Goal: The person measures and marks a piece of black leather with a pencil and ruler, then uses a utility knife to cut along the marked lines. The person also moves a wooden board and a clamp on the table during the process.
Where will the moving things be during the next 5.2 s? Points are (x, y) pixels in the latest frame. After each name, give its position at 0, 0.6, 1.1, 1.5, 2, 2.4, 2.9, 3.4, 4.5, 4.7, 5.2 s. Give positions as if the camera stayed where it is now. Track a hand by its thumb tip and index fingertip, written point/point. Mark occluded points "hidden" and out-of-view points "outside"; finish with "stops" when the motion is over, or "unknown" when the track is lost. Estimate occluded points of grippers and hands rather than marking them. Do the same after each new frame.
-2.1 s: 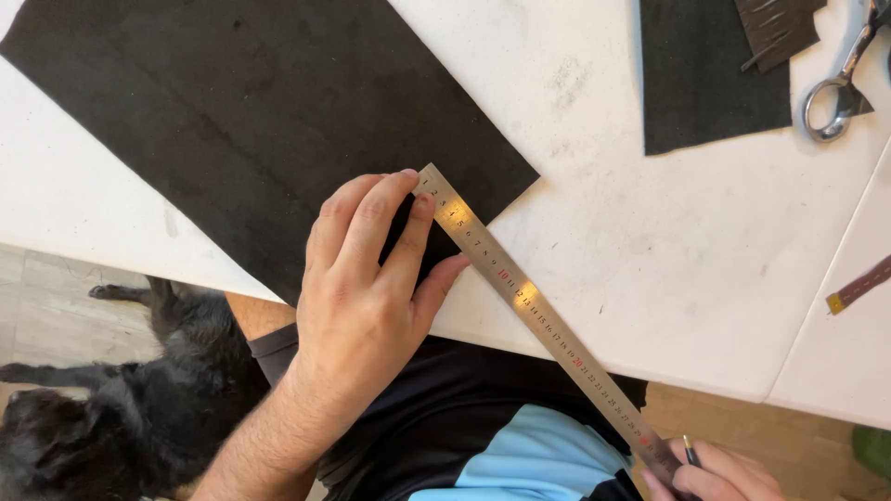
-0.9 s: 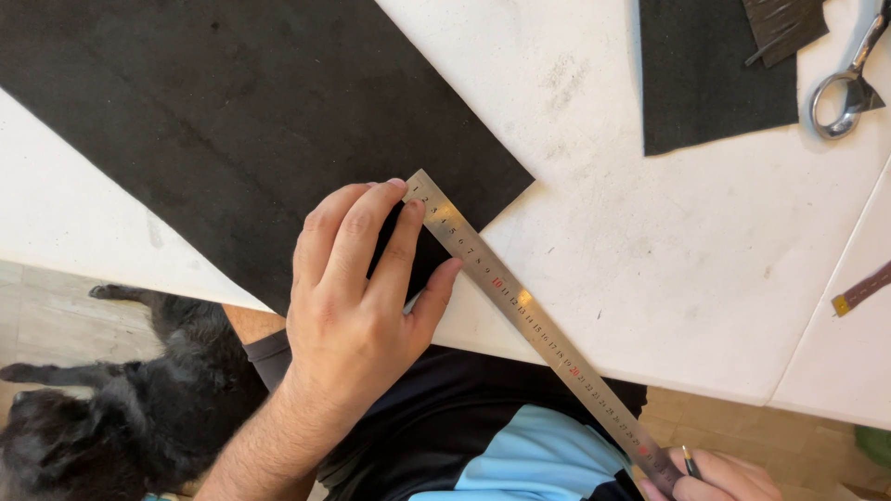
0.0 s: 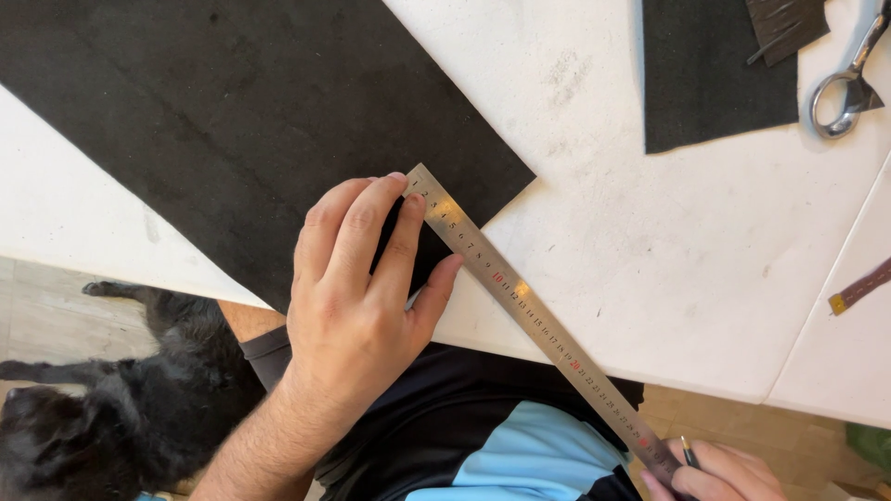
steel ruler: (548, 334) (552, 331) (551, 335) (538, 328) (481, 268) (484, 259) (479, 262) (488, 252) (493, 259) stops
black pen: (691, 456) (694, 448) (687, 372) (674, 238) (561, 95) (555, 102) (563, 107) (559, 96) (554, 102) (555, 101) (560, 95)
left hand: (456, 242)/(414, 199) (457, 241)/(415, 199) (459, 242)/(416, 203) (458, 240)/(412, 197) (433, 233)/(412, 193) (439, 234)/(419, 198) (446, 230)/(430, 194) (435, 230)/(424, 208) stops
right hand: (640, 453)/(676, 489) (646, 453)/(685, 485) (770, 450)/(736, 437) (523, 245)/(538, 224) (442, 143)/(452, 145) (433, 147)/(450, 148) (438, 146)/(448, 148) (449, 142)/(459, 144) (431, 140)/(443, 146) (428, 143)/(442, 146) (441, 138)/(451, 143)

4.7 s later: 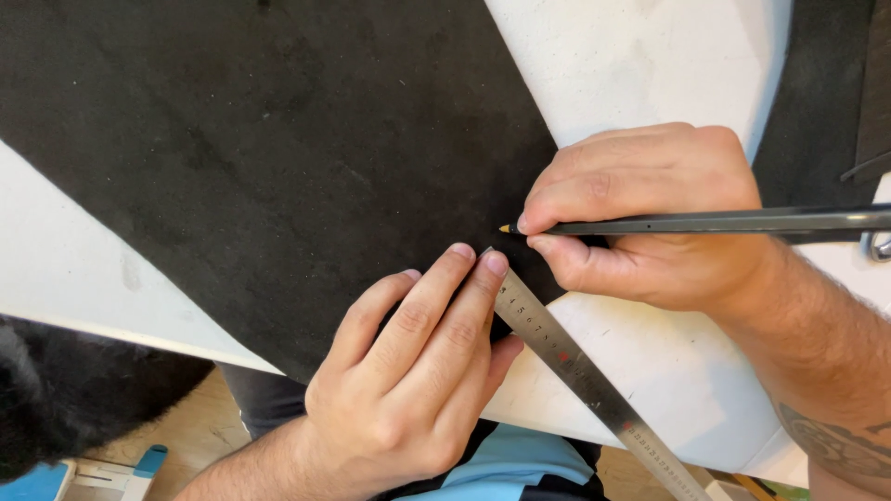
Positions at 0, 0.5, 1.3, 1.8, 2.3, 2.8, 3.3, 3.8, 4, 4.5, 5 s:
black leather sheet: (276, 146) (276, 146) (276, 146) (276, 146) (346, 195) (398, 249) (417, 293) (417, 425) stops
steel ruler: (592, 388) (594, 391) (596, 445) (604, 412) (843, 342) (527, 307) (467, 334) (437, 324) (435, 312) stops
black pen: (699, 221) (703, 212) (739, 474) outside outside outside outside outside outside outside outside
left hand: (523, 337)/(491, 297) (524, 341)/(496, 290) (504, 350)/(476, 302) (511, 338)/(490, 300) (437, 293)/(374, 181) (392, 326)/(394, 191) (432, 266)/(422, 133) (401, 278)/(398, 156) (405, 274)/(409, 156) (401, 280)/(416, 160) (407, 289)/(409, 170)
right hand: (516, 216)/(534, 224) (530, 210)/(543, 221) (669, 443)/(702, 412) (617, 468)/(672, 465) (718, 494)/(770, 464) outside/(577, 484) outside outside outside outside outside

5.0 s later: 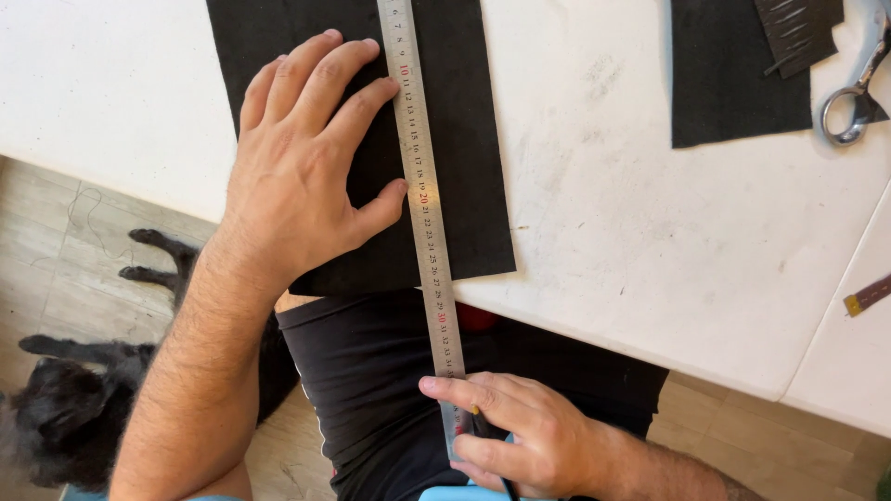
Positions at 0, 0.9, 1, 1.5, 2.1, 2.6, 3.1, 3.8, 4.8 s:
black pen: (493, 454) (495, 450) (495, 451) (497, 452) (497, 452) (503, 449) (647, 349) (545, 186) (431, 65)
left hand: (402, 182)/(392, 85) (406, 179)/(395, 83) (404, 180)/(393, 85) (405, 182)/(395, 84) (405, 182)/(392, 83) (405, 182)/(392, 83) (416, 203)/(390, 84) (428, 202)/(387, 87) (422, 220)/(385, 81)
right hand: (446, 451)/(481, 448) (451, 453)/(477, 445) (450, 452)/(477, 447) (452, 452)/(478, 445) (452, 451)/(477, 447) (462, 491)/(465, 444) (565, 318)/(561, 304) (476, 194)/(480, 199) (421, 45)/(423, 51)

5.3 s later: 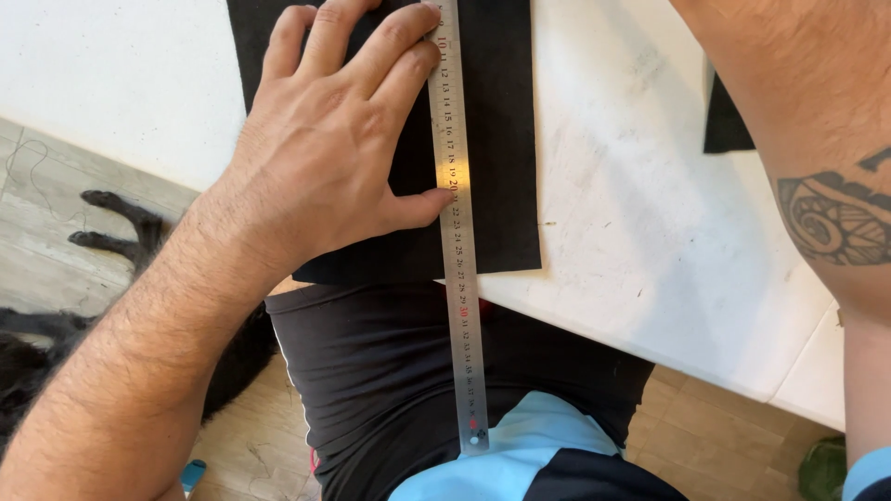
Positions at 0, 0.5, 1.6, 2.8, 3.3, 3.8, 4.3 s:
black leather sheet: (393, 111) (393, 111) (393, 111) (375, 131) (403, 147) (435, 165) (460, 167)
steel ruler: (454, 188) (450, 191) (452, 189) (716, 154) (711, 144) stops
black pen: (473, 45) (468, 58) (558, 388) (857, 398) (844, 338) (795, 328) (722, 157)
left hand: (452, 195)/(428, 43) (442, 200)/(426, 52) (443, 190)/(418, 52) (425, 208)/(379, 122) (485, 239)/(411, 162) (557, 327)/(489, 220) (439, 171)/(423, 89)

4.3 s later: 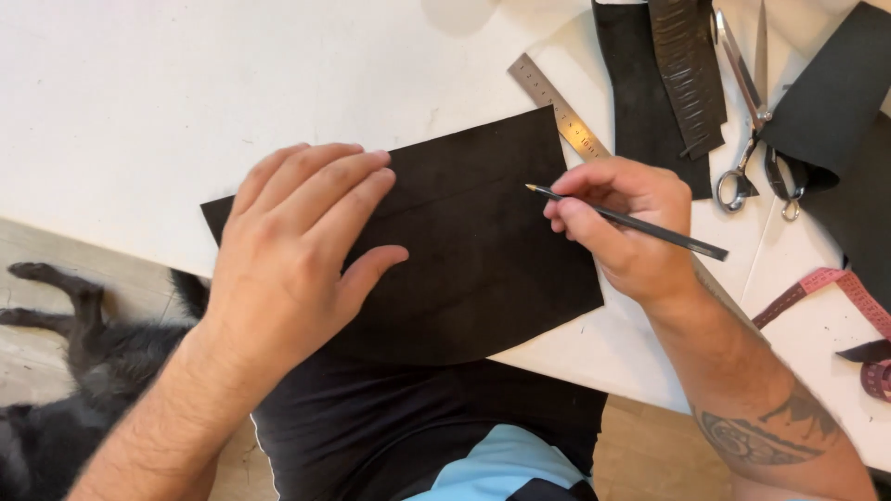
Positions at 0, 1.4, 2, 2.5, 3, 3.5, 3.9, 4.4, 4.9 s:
black pen: (629, 221) (608, 197) (585, 207) (585, 209) (590, 206) (601, 196) (593, 200) stops
left hand: (408, 242)/(392, 181) (487, 239)/(481, 154) stops
right hand: (561, 202)/(556, 196) (521, 175)/(533, 179) (506, 173)/(514, 184) stops

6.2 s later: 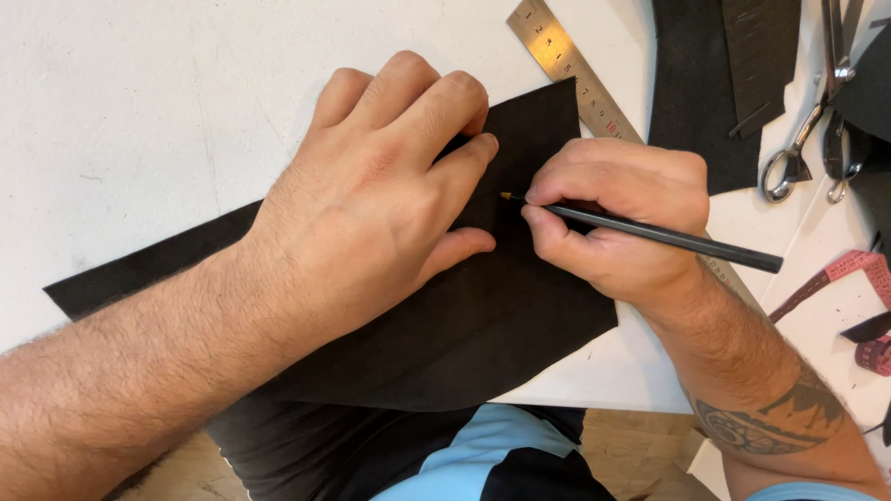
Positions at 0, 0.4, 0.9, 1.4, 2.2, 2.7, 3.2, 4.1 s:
black leather sheet: (412, 276) (410, 276) (411, 277) (404, 267) (337, 277) (277, 276) (262, 279) (259, 279)
black pen: (643, 231) (651, 228) (635, 231) (747, 185) (544, 140) outside (239, 23) (251, 30)
left hand: (483, 258)/(472, 151) (481, 260)/(474, 148) (480, 260)/(474, 150) (474, 240)/(462, 128) (240, 309)/(101, 268) (211, 257)/(55, 161) (220, 258)/(46, 169) (221, 254)/(53, 168)
right hand: (523, 189)/(538, 209) (532, 189)/(545, 202) (522, 183)/(534, 195) (635, 155)/(641, 152) (376, 222)/(364, 213) (169, 114)/(147, 131) (182, 134)/(168, 151) (168, 128)/(160, 146)

